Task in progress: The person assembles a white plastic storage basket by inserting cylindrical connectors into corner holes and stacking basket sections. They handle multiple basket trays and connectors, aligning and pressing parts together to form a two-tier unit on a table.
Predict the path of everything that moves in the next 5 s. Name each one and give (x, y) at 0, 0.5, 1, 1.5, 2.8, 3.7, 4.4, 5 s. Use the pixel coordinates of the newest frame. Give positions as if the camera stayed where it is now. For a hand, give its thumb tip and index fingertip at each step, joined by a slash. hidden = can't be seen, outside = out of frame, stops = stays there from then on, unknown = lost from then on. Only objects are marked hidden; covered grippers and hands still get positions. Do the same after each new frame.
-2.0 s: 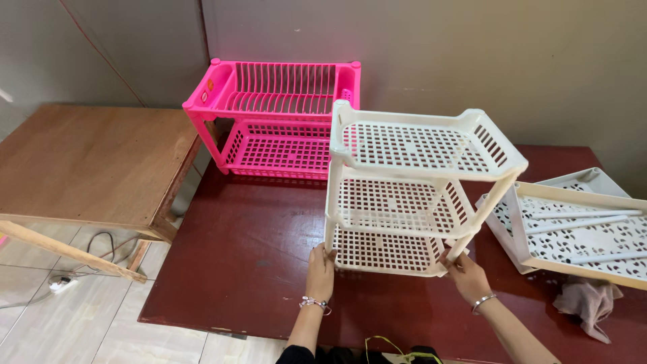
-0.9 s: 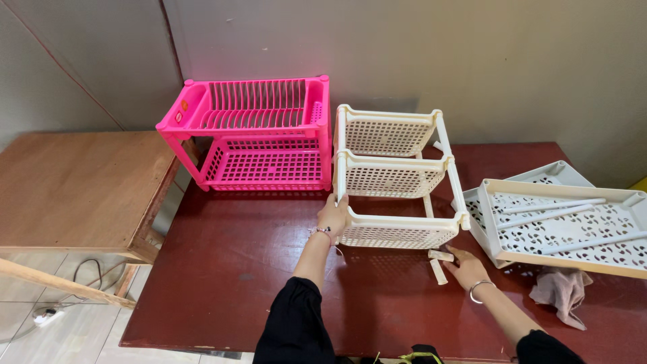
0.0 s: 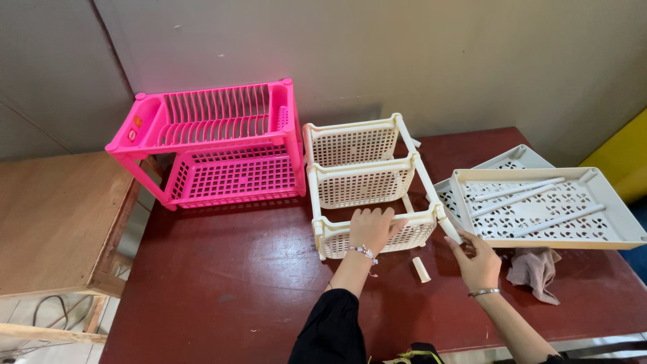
short white cylindrical connector: (450, 230) (444, 221) (455, 227) (452, 232) (442, 218) (446, 219) stops
left hand: (406, 221)/(386, 220) (405, 221)/(385, 223) (406, 221)/(386, 223) (406, 221)/(385, 223) (406, 221)/(384, 225) (399, 171)/(375, 154) stops
right hand: (449, 240)/(461, 232) (440, 229)/(454, 225) (454, 234)/(465, 230) (450, 234)/(453, 231) (439, 221)/(446, 228) (444, 227)/(454, 214) (446, 215)/(452, 223) (440, 224)/(455, 219)

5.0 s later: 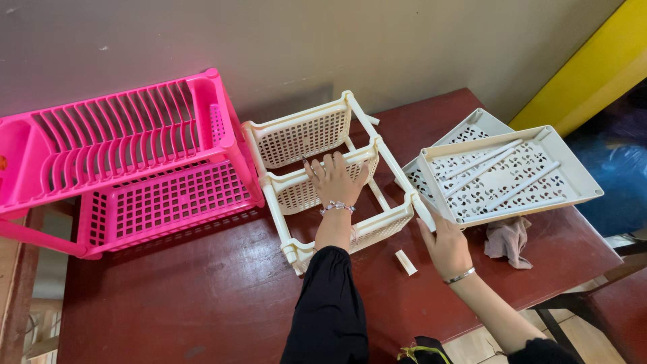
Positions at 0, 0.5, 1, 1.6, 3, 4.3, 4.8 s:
white three-tier plastic basket rack: (323, 182) (325, 183) (324, 183) (323, 184) (334, 197) (319, 200) (318, 199)
short white cylindrical connector: (424, 213) (421, 214) (422, 213) (420, 211) (439, 212) (425, 211) (421, 209)
short white cylindrical connector: (405, 262) (405, 262) (405, 262) (405, 262) (366, 271) (358, 273) (355, 276)
left hand: (367, 165)/(337, 154) (366, 170)/(338, 157) (368, 172)/(339, 156) (365, 175)/(337, 156) (327, 242)/(321, 238) (341, 245)/(327, 254) (341, 245)/(328, 253)
right hand: (418, 221)/(432, 213) (422, 210)/(422, 217) (427, 200)/(413, 220) (423, 208)/(415, 222) (368, 283)/(362, 271) (356, 283)/(360, 284) (357, 279)/(351, 288)

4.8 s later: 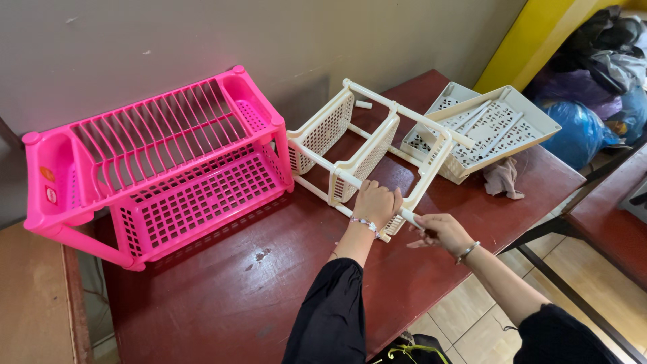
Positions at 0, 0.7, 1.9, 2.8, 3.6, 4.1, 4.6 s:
white three-tier plastic basket rack: (368, 158) (370, 158) (382, 161) (392, 161) (321, 187) (323, 195) (340, 202)
short white cylindrical connector: (463, 141) (468, 141) (481, 145) (494, 170) (436, 185) (441, 188) hidden
short white cylindrical connector: (411, 218) (414, 219) (414, 237) hidden hidden (410, 277) (432, 268)
left hand: (399, 190)/(384, 204) (401, 192)/(388, 206) (391, 153)/(377, 154) (429, 196)/(431, 190) (371, 221)/(371, 211) (394, 207)/(376, 207) (454, 165)/(457, 160)
right hand: (417, 217)/(411, 229) (413, 224)/(417, 224) (436, 120)/(436, 102) (479, 147)/(461, 120) (414, 164)/(392, 124) (416, 167)/(391, 137) (427, 163)/(396, 128)

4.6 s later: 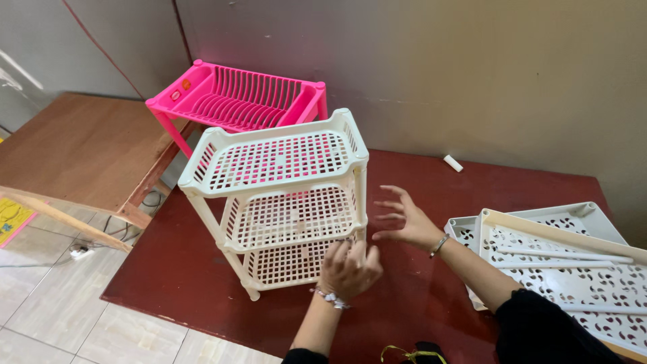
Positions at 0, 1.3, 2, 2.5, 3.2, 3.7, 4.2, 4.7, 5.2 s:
white three-tier plastic basket rack: (285, 210) (284, 192) (284, 192) (284, 192) (284, 192) (284, 192) (278, 201) (285, 208) (313, 230)
short white cylindrical connector: hidden hidden hidden hidden hidden hidden hidden (345, 280) (354, 322)
short white cylindrical connector: (253, 293) hidden hidden hidden hidden hidden (260, 278) (238, 294) (240, 311)
short white cylindrical connector: (453, 163) (453, 163) (453, 163) (465, 163) (484, 165) (477, 154) (435, 191) (386, 234) (418, 222)
short white cylindrical connector: hidden (351, 135) (351, 135) (351, 135) (366, 148) (407, 133) (391, 138) (248, 206) (213, 266)
left hand: (377, 252)/(374, 247) (376, 167)/(363, 151) (372, 163)/(361, 149) (367, 158)/(354, 142) (356, 157)/(354, 158) (415, 134)/(402, 145) (407, 139)/(389, 145) (289, 202)/(272, 191) (237, 265)/(242, 258)
right hand: (378, 238)/(385, 190) (454, 183)/(464, 158) (452, 174)/(461, 146) (461, 162)/(461, 146) (478, 160)/(476, 149) (472, 154)/(468, 146) (381, 218)/(374, 198) (356, 240)/(363, 224) (401, 261)/(403, 254)

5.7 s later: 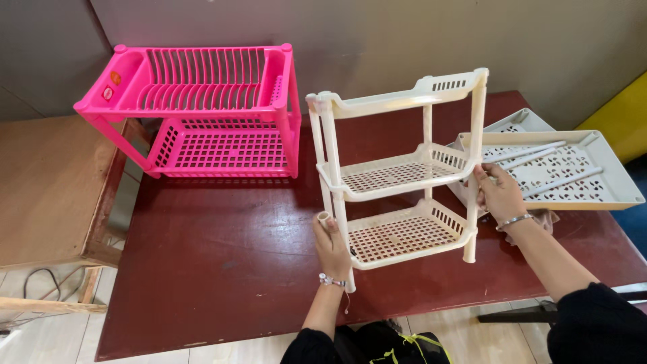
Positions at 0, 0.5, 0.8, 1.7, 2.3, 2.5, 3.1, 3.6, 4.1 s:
white three-tier plastic basket rack: (398, 177) (395, 144) (395, 135) (433, 100) (453, 103) (435, 106) (421, 108) (408, 113) (404, 117)
short white cylindrical connector: (470, 251) (476, 187) (473, 174) (499, 85) (407, 101) (388, 125) (390, 143) (378, 138) hidden
short white cylindrical connector: (350, 281) (349, 203) (350, 197) (371, 155) (377, 177) (379, 183) (383, 199) hidden hidden
short white cylindrical connector: (446, 141) (462, 126) (466, 117) (520, 103) (519, 110) (496, 120) (506, 152) (475, 152) (482, 157)
short white cylindrical connector: (325, 219) (329, 140) (328, 130) (427, 90) (374, 136) (371, 150) (347, 119) (390, 114) (432, 108)
left hand: (330, 221)/(327, 214) (332, 137)/(325, 144) (334, 129)/(322, 133) (422, 94)/(402, 91) (366, 132)/(360, 134) (365, 148)/(359, 148) (351, 123)/(340, 116) (436, 114)/(423, 111) (439, 117)/(424, 111)
right hand: (478, 168)/(473, 171) (442, 126)/(448, 131) (447, 114)/(444, 121) (508, 82)/(493, 82) (498, 116)/(496, 79) (473, 129)/(478, 87) (486, 160)/(497, 145) (467, 159)/(476, 145) (476, 158)/(489, 147)

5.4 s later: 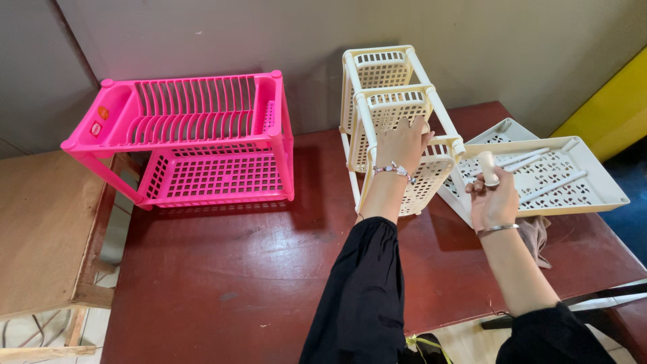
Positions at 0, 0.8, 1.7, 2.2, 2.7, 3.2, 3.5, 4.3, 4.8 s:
short white cylindrical connector: (488, 168) (463, 162) (460, 157) (459, 157) (462, 157) (461, 157) (461, 154) (475, 169) (461, 160)
short white cylindrical connector: (425, 127) (423, 128) (427, 138) (426, 139) (429, 139) (429, 141) (428, 137) (455, 143) (530, 138)
left hand: (432, 133)/(418, 130) (430, 133)/(413, 131) (437, 144)/(416, 147) (437, 146)/(416, 150) (438, 146)/(417, 149) (438, 147)/(418, 150) (437, 142)/(417, 150) (456, 155)/(469, 118) (432, 176)/(420, 147)
right hand: (505, 164)/(488, 163) (456, 170)/(473, 170) (451, 162)/(467, 158) (469, 153)/(446, 175) (469, 149)/(453, 166) (464, 156)/(457, 170) (462, 162)/(468, 169) (452, 154)/(467, 127) (540, 144)/(543, 137)

